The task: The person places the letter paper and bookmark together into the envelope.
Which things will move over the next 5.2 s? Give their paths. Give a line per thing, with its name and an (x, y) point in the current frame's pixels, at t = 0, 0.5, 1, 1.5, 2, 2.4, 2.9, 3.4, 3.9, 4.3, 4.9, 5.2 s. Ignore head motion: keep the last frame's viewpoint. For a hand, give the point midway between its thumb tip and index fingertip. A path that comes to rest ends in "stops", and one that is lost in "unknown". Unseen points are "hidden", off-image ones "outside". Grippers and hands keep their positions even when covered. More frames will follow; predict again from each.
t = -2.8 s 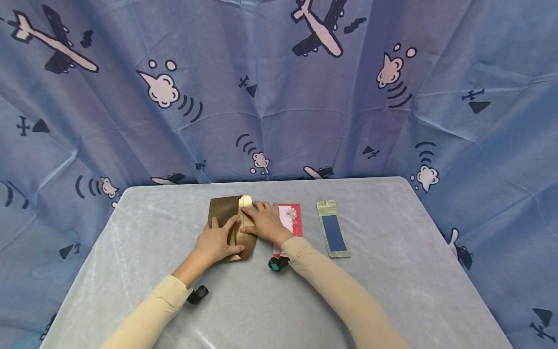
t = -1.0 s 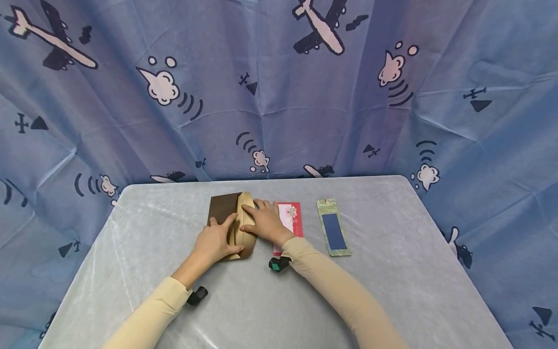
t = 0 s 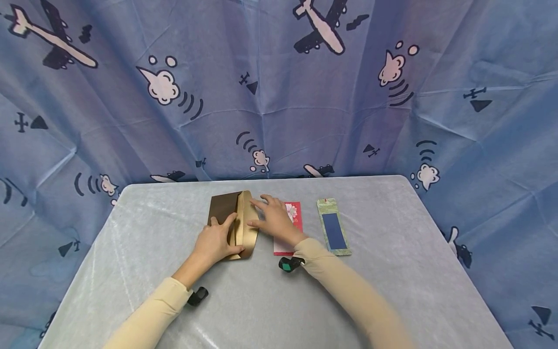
red and white letter paper: (289, 229) (289, 229) (289, 229) (288, 229) (288, 228) (288, 228) (288, 228) (288, 227) (284, 221) (277, 217) (267, 216) (262, 217)
right hand: (259, 210) (288, 209) (298, 217) (298, 223) (298, 223) (301, 220) (304, 217) (304, 214) (301, 207) (294, 204) (284, 203) (278, 203)

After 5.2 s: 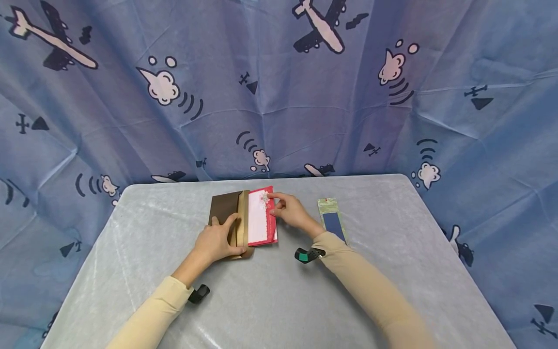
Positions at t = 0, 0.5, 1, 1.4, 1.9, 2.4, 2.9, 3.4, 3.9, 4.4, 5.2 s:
red and white letter paper: (262, 216) (255, 216) (254, 216) (251, 217) (250, 218) (248, 219) (248, 219) (248, 219) (247, 219) stops
right hand: (278, 203) (272, 202) (270, 203) (267, 204) (264, 205) (262, 206) (260, 211) (260, 213) (259, 212) (256, 213) (251, 213)

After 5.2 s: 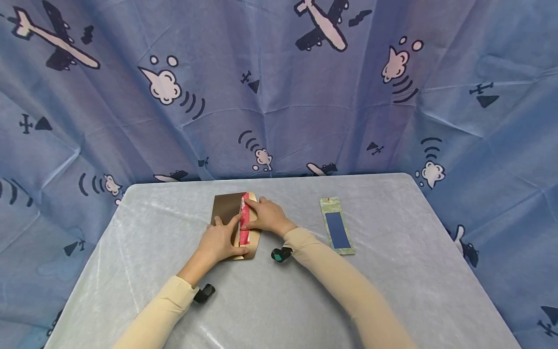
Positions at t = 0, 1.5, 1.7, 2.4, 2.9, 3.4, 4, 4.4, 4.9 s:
right hand: (253, 213) (252, 212) (252, 212) (252, 212) (252, 211) (258, 210) (289, 204) (318, 204) (339, 211)

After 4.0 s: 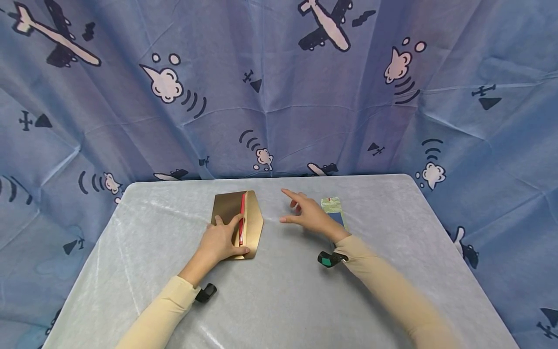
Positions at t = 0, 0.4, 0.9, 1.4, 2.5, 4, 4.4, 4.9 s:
green and blue bookmark with pink tassel: (335, 218) (335, 218) (335, 218) (335, 218) (338, 227) (336, 224) (326, 223) (311, 226)
right hand: (290, 204) (319, 204) (340, 211) (343, 220) (341, 221) (345, 215) (335, 214) (322, 217)

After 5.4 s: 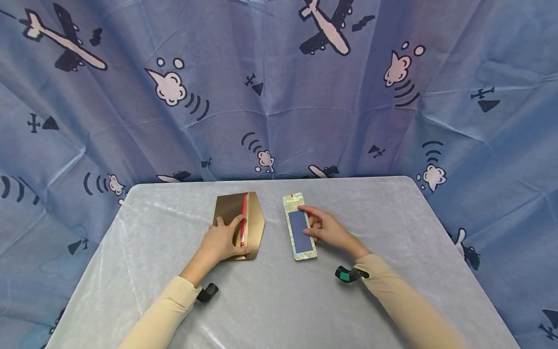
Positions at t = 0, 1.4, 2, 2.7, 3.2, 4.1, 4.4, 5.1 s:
green and blue bookmark with pink tassel: (299, 227) (265, 226) (260, 227) (254, 227) stops
right hand: (309, 220) (275, 219) (271, 217) (264, 220) (262, 221) (275, 202) (272, 201) (270, 207)

